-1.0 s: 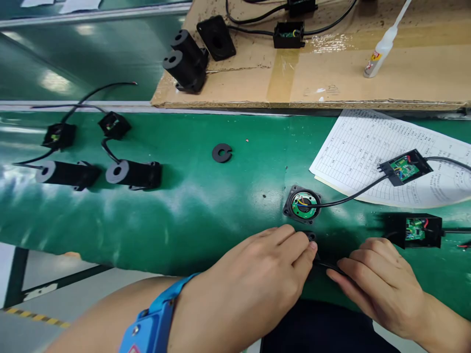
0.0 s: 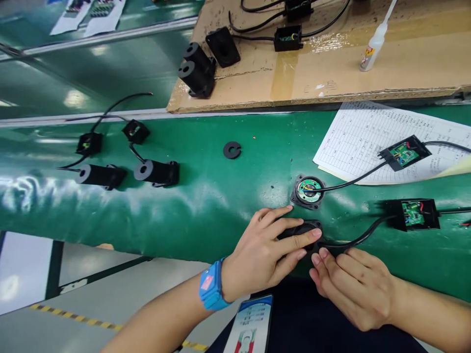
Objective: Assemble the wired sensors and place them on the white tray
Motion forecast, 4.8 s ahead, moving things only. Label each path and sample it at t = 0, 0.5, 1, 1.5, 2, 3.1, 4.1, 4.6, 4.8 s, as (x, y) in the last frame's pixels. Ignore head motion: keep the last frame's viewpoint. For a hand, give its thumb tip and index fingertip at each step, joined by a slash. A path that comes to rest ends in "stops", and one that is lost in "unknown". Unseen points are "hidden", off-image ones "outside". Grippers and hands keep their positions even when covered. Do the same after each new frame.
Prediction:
wired sensor in black flanged housing: (308, 191) (308, 191) (308, 191) (308, 191) (308, 191) (306, 202) (307, 202) (315, 202) (311, 202)
left hand: (300, 251)/(317, 236) (304, 251)/(315, 224) (304, 251)/(321, 239) (306, 248)/(323, 234) (326, 238)/(321, 223) (308, 219)/(307, 209) (308, 220)/(307, 208) (308, 218)/(309, 209) (266, 174)/(266, 160)
right hand: (314, 271)/(312, 268) (315, 271)/(312, 263) (314, 275)/(313, 269) (316, 272)/(312, 266) (319, 273)/(313, 266) (320, 261)/(316, 264) unknown

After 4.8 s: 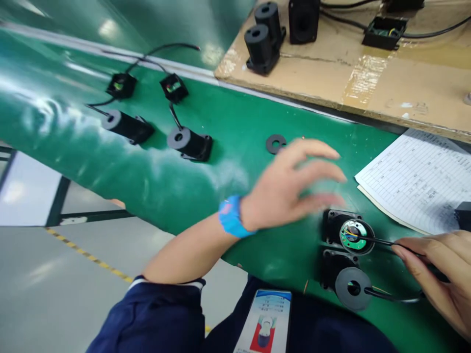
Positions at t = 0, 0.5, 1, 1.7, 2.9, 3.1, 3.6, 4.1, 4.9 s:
black slotted ring cap: (276, 144) (276, 146) (369, 240) (360, 241) (350, 231) (346, 233) (345, 232) (354, 236) (350, 229)
wired sensor in black flanged housing: (353, 233) (351, 232) (363, 231) (362, 230) (354, 237) (352, 243) (356, 239) (362, 228) (357, 245)
left hand: (342, 203)/(339, 182) (290, 158)/(287, 140) (380, 261)/(386, 234) (372, 254)/(373, 223) (368, 241)/(394, 224) (380, 238)/(395, 229) (370, 226)/(389, 209) (362, 259)/(367, 249) (351, 306)/(365, 292)

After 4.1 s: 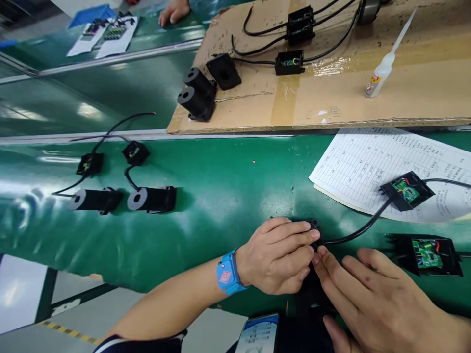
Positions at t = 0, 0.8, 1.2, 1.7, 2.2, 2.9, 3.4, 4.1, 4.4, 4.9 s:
wired sensor in black flanged housing: (313, 302) (316, 297) (322, 297) (316, 288) (318, 293) (319, 286) stops
wired sensor in black flanged housing: (310, 235) (306, 249) (307, 250) (304, 245) (305, 244) hidden hidden (309, 241) stops
left hand: (310, 268)/(314, 256) (325, 320)/(332, 300) (326, 318)/(332, 300) (324, 312)/(338, 307) (320, 301)/(335, 314) (317, 261)/(319, 245) (318, 260)/(319, 243) (343, 331)/(315, 288) outside/(318, 285) (374, 222)/(367, 202)
right hand: (331, 305)/(315, 267) (333, 300)/(314, 282) (336, 305)/(317, 281) (346, 294)/(318, 262) (349, 287)/(318, 259) (344, 281)/(314, 266) unknown

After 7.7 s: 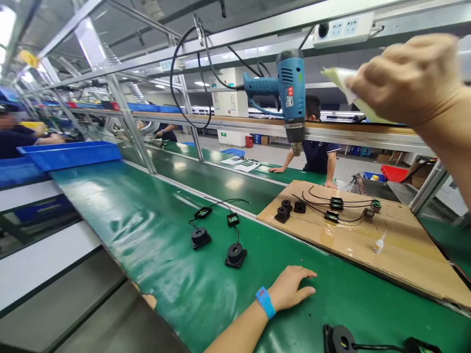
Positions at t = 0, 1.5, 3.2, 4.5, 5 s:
left hand: (314, 295)/(317, 279) outside/(341, 337) (335, 235)/(334, 230) (339, 240)/(339, 232) (328, 217)/(329, 207)

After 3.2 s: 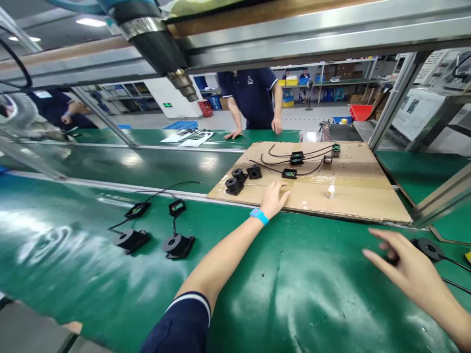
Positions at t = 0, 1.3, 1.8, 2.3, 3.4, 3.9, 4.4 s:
wired sensor in black flanged housing: (397, 255) (405, 263) stops
bunch of three wired sensors with open circuit boxes: (294, 163) (294, 163) (293, 162) (298, 161) (310, 166) (303, 173) (307, 191)
left hand: (289, 192)/(288, 187) (295, 196)/(295, 187) (287, 174)/(289, 163) (299, 173)/(296, 154) (312, 174)/(303, 157) (306, 174)/(301, 158) (302, 216)/(297, 215)

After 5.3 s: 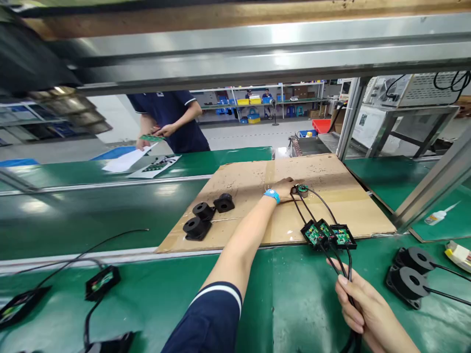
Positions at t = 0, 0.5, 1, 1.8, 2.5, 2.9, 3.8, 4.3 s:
bunch of three wired sensors with open circuit boxes: (327, 234) (338, 236) outside outside outside outside outside outside
left hand: (302, 199)/(302, 181) (311, 192)/(310, 184) (258, 300)/(266, 278) outside/(276, 307) outside/(353, 324) outside/(363, 339) outside outside
right hand: (340, 274)/(330, 266) (360, 281)/(347, 267) outside/(419, 336) outside outside outside outside outside

